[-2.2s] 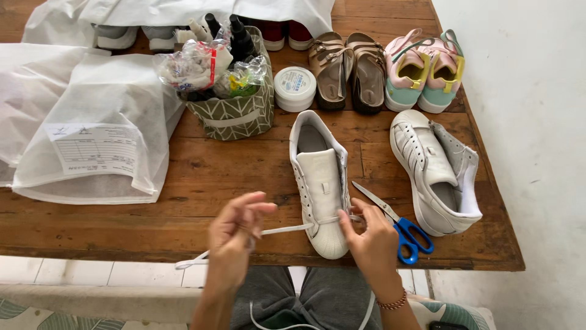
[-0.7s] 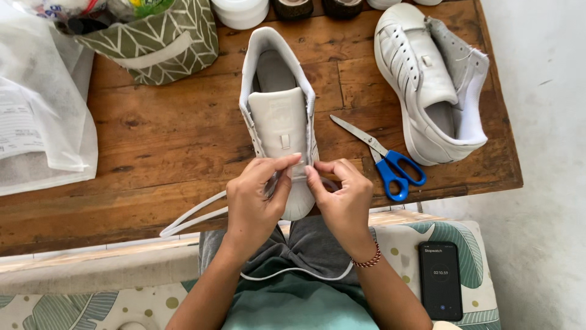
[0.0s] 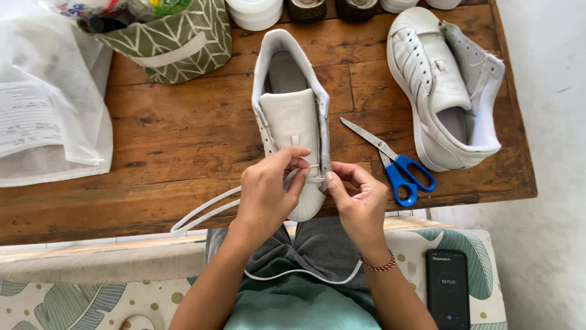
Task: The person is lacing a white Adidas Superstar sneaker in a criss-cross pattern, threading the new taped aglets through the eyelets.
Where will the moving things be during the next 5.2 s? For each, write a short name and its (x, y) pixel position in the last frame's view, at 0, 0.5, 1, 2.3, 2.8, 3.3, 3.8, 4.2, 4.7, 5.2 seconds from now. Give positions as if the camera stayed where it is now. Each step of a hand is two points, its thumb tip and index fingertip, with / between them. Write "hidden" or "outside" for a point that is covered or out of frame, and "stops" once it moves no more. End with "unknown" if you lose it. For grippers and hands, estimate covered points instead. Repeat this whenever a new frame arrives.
white shoelace: (311, 179) (314, 177) (312, 176) (313, 174) (327, 170) (330, 171) (314, 174) (319, 173) (324, 177) (345, 179)
left hand: (305, 171)/(309, 156) (313, 173)/(314, 158) (313, 177)/(309, 177) (317, 174)/(313, 158) (311, 175)/(310, 159) (308, 169)/(309, 164) (276, 162)/(276, 153) (277, 163)/(276, 156) (237, 197)/(244, 188) (390, 238)/(407, 212)
right hand: (329, 172)/(330, 165) (328, 173)/(328, 163) (318, 181)/(323, 169) (327, 169)/(326, 167) (417, 160)/(418, 164) (549, 193)/(545, 174) (324, 176)/(328, 177) (369, 140)/(366, 130) (346, 211)/(339, 221) (482, 259)/(462, 282)

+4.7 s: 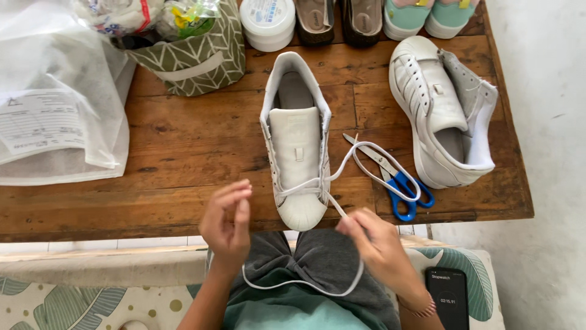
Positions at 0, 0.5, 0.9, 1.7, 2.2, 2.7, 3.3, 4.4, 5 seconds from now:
white shoelace: (328, 188) (348, 188) (344, 200) (344, 189) (334, 192) (317, 185) (352, 160) stops
left hand: (245, 201)/(252, 194) (389, 245)/(406, 221) (320, 215)/(318, 217) (285, 199)/(288, 187) (312, 211)/(316, 190) (286, 181)/(276, 177) (275, 182)/(273, 172) stops
right hand: (348, 221)/(340, 231) (477, 269)/(458, 291) (543, 297)/(524, 320) (480, 222)/(497, 208) (362, 211)/(365, 203) (318, 183)/(319, 184) (289, 183)/(296, 182) (281, 183)/(287, 184) (283, 186)/(289, 186)

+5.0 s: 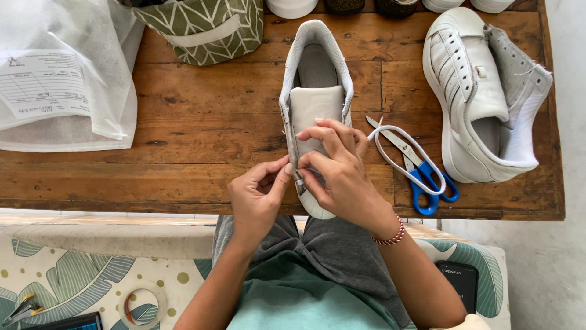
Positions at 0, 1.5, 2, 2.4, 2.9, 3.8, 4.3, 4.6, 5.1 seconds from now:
white shoelace: (375, 147) (376, 145) (377, 141) (379, 141) (376, 141) (378, 143) (377, 143) (331, 173) (328, 172)
left hand: (290, 167)/(288, 157) (292, 177)/(277, 178) (271, 176)/(272, 168) (305, 173)/(304, 177) (300, 169)/(302, 177) (297, 174)/(299, 179) (295, 173)/(299, 179) (286, 169)/(289, 159) (303, 174)/(299, 156)
right hand: (299, 170)/(305, 171) (299, 192)/(290, 160) (311, 193)/(301, 155) (313, 168)/(318, 166) (303, 166)/(311, 171) (307, 173)/(316, 186) (308, 176)/(318, 181) (311, 171)/(320, 179) (307, 167)/(311, 175)

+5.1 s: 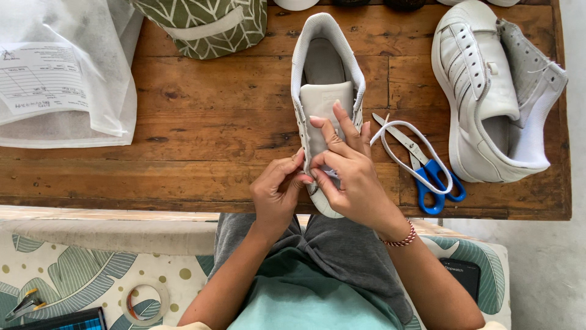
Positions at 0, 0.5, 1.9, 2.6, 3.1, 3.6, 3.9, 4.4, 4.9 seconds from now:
white shoelace: (332, 173) (333, 175) (328, 172) (337, 175) (325, 173) (323, 171) (320, 173) (311, 176) (333, 173)
left hand: (308, 174)/(303, 157) (311, 175)/(299, 170) (302, 170)/(302, 180) (260, 163)/(268, 163) (112, 192)/(118, 175) (23, 202)/(19, 194) (184, 166)/(197, 165) (305, 173)/(305, 182) (301, 176)/(298, 175)
right hand: (312, 168)/(316, 176) (313, 173)/(317, 174) (308, 175)/(308, 158) (359, 175)/(361, 156) (336, 200)/(344, 164) (342, 194)/(343, 161) (333, 174)/(330, 163) (314, 173)/(323, 176) (366, 148)/(366, 137)

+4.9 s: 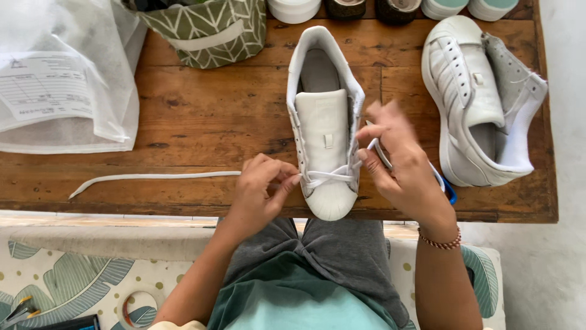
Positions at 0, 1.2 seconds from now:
right hand: (359, 152)/(359, 142) (353, 174)/(353, 172)

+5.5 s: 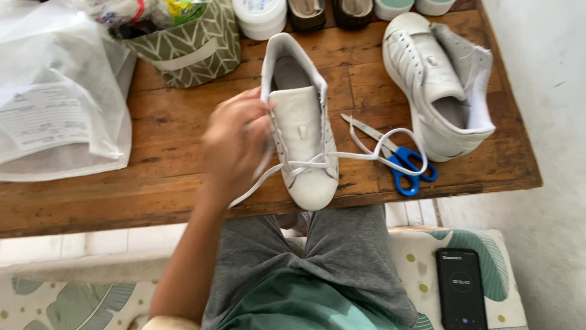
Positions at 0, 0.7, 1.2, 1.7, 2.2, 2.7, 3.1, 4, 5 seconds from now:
white Adidas Superstar sneaker: (299, 122) (283, 122) (279, 122) (291, 96) (287, 72) (287, 72) (287, 72) (289, 75) (294, 85)
white shoelace: (309, 164) (293, 163) (284, 166) (296, 134) (295, 118) (297, 111) (296, 112) (302, 118) (316, 123)
left hand: (266, 122)/(265, 121) (259, 109)/(251, 125) (266, 100)/(262, 115) (281, 69)/(273, 86) (198, 58)/(196, 70) (295, 92)/(292, 87) (294, 90)/(289, 86) (304, 97)/(301, 97) (316, 102)/(309, 111)

